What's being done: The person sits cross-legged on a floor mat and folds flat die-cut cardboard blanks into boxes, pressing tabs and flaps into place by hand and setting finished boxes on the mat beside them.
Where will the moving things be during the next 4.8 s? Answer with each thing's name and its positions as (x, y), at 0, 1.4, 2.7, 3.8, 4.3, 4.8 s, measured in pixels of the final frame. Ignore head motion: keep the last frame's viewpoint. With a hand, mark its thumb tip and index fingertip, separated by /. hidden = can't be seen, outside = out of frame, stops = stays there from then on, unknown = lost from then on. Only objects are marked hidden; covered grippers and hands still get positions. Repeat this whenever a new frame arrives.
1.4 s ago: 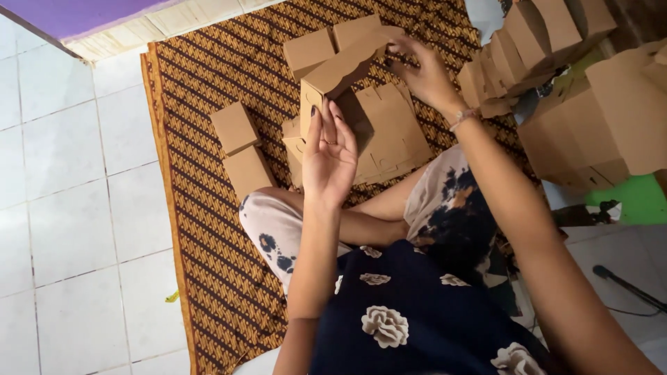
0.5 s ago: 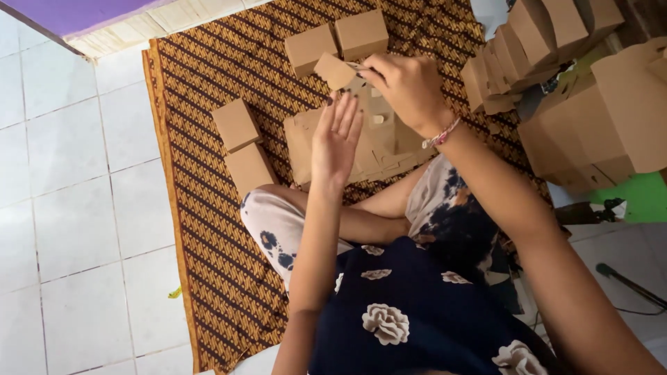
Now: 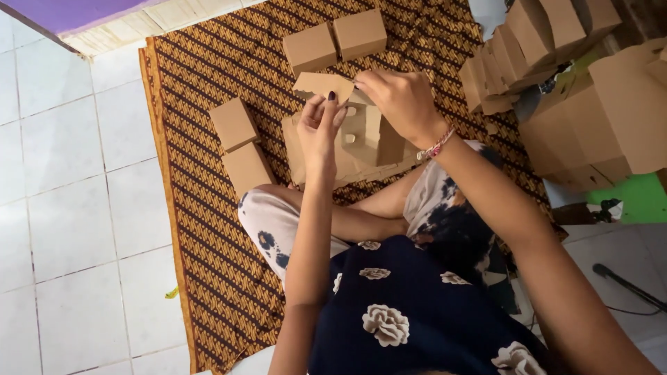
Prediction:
brown cardboard box: (354, 115) (341, 127) (340, 124) (341, 121) (343, 113) (353, 122)
left hand: (330, 103)/(327, 97) (358, 126)/(352, 112) (355, 125)/(346, 111) (360, 127)/(349, 110) (356, 130)/(352, 109) (349, 135)/(355, 118)
right hand: (361, 81)/(361, 81) (376, 108)/(378, 103) (370, 115)/(369, 110) (370, 115)/(370, 111) (362, 120)/(366, 115) (397, 92)/(398, 90)

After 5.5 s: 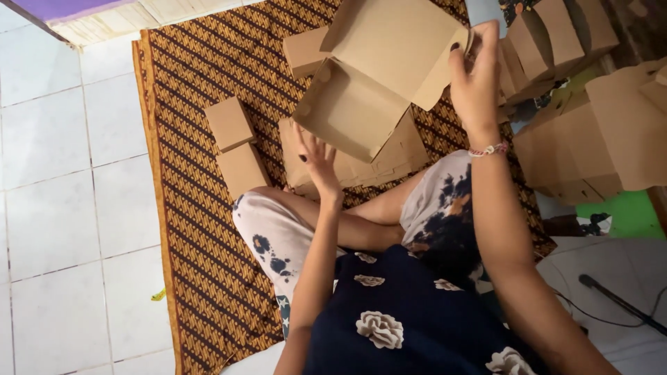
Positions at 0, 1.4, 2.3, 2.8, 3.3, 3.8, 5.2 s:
brown cardboard box: (375, 78) (340, 99) (332, 96) (330, 98) (326, 97) (310, 105) (351, 128)
left hand: (299, 149)/(296, 124) (338, 126)/(290, 118) (306, 119)/(285, 110) (311, 117)/(284, 110) (312, 116)/(274, 118) (317, 124)/(257, 141) (321, 132)/(305, 114)
right hand: (457, 52)/(465, 39) (384, 113)/(389, 114) (384, 110)/(381, 120) (374, 111)/(370, 115) (370, 125)/(347, 129) (345, 158)/(355, 111) (387, 129)/(396, 103)

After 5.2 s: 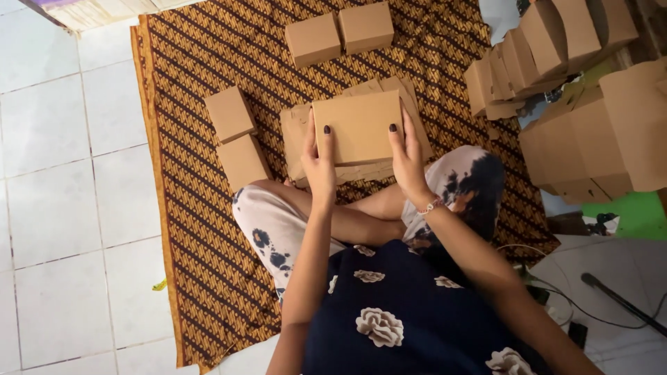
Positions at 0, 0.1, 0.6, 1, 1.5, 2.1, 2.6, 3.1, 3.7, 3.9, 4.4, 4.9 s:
brown cardboard box: (357, 127) (357, 127) (338, 133) (375, 97) (374, 78) (373, 64) (364, 62) stops
die-cut cardboard box blank: (353, 148) (353, 148) (353, 148) (353, 148) (353, 148) (353, 148) (353, 148) (353, 148) (337, 138) (337, 136) (339, 134) (333, 133)
left hand: (325, 128)/(308, 109) (323, 129)/(308, 110) (274, 153)/(253, 139) (245, 208)/(242, 210) (258, 204)/(255, 206) (258, 203)/(256, 205) (254, 197)/(251, 198) (243, 186)/(240, 185) stops
right hand: (393, 126)/(402, 99) (393, 125)/(402, 98) (373, 130)/(377, 125) (405, 99)/(411, 102) (400, 87)/(408, 87) (400, 81)/(404, 77) (397, 119)/(405, 109) (394, 149)/(408, 138) (399, 144)/(418, 136) (398, 142)/(414, 139) (398, 149)/(413, 146) (399, 144)/(399, 147)

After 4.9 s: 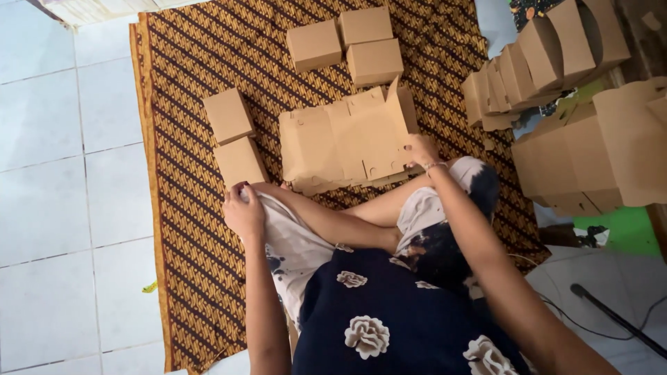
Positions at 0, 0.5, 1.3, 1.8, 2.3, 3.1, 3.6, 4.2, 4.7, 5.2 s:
die-cut cardboard box blank: (346, 138) (339, 135) (322, 154) (348, 176) (380, 172) (379, 141) (355, 132) (350, 141) (350, 148) (348, 152)
left hand: (247, 186)/(245, 186) (288, 154)/(272, 141) (310, 158)/(301, 115) (314, 185)/(327, 144) (306, 134)/(287, 111) (331, 130)/(325, 119) (358, 138)/(352, 121) (369, 145)/(360, 127) stops
right hand: (405, 149)/(405, 152) (387, 133)/(386, 125) (338, 213)/(333, 188) (394, 116)/(396, 85) (406, 118)/(399, 115) (411, 107)/(403, 109) (391, 123)/(393, 123) (388, 127)/(390, 131) (390, 125)/(389, 127) (385, 127)/(385, 126)

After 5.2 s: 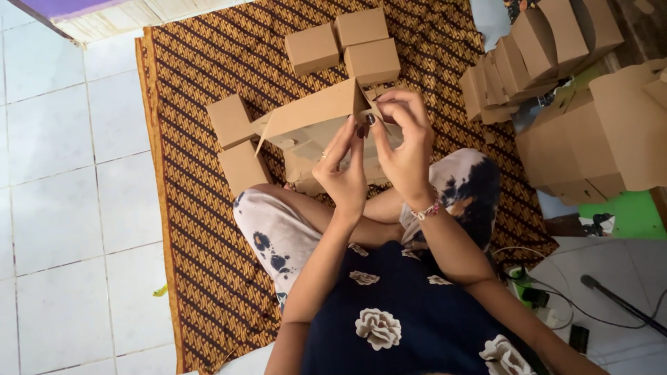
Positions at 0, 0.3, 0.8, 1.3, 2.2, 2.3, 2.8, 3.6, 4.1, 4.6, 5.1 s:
die-cut cardboard box blank: (325, 127) (324, 125) (324, 127) (325, 126) (367, 107) (364, 114) (346, 120) (326, 115) (327, 146) (330, 140) (330, 140)
left hand: (361, 134)/(349, 116) (356, 133)/(342, 116) (363, 136)/(351, 116) (360, 134)/(356, 114) (297, 142)/(324, 124) (303, 132)/(323, 116) (341, 144)/(338, 142) (352, 156)/(352, 143) (357, 132)/(364, 134) (352, 128)/(353, 123) (350, 132)/(355, 122)
right hand: (373, 115)/(373, 114) (368, 118)/(369, 117) (376, 116)/(375, 115) (365, 122)/(368, 119) (442, 94)/(447, 100) (442, 97)/(445, 102) (438, 103)/(439, 85) (347, 141)/(347, 138) (359, 119)/(362, 114) (367, 117)/(370, 116) (366, 116)/(364, 114)

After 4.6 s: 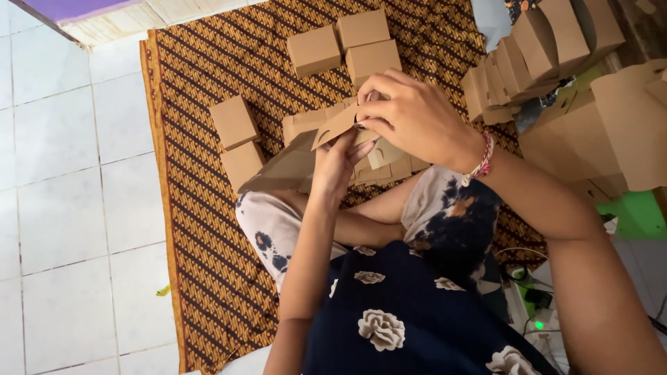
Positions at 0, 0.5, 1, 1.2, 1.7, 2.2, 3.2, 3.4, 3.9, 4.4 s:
die-cut cardboard box blank: (331, 141) (331, 141) (333, 141) (335, 140) (336, 138) (333, 135) (328, 150) (334, 150) (354, 150) (354, 147)
left hand: (353, 128)/(354, 123) (351, 133)/(356, 122) (352, 133)/(357, 121) (359, 140)/(358, 127) (358, 138)/(356, 127) (347, 129)/(353, 128) (368, 133)/(384, 131) (354, 136)/(368, 130) (301, 124)/(339, 135) (317, 133)/(337, 135)
right hand: (368, 118)/(371, 116) (367, 116)/(365, 115) (369, 115)/(369, 112) (369, 119)/(372, 118) (370, 120)/(371, 116) (379, 125)/(377, 123) (366, 129)/(360, 130) (369, 120)/(367, 121) (370, 116)/(371, 120) (370, 117)/(372, 123)

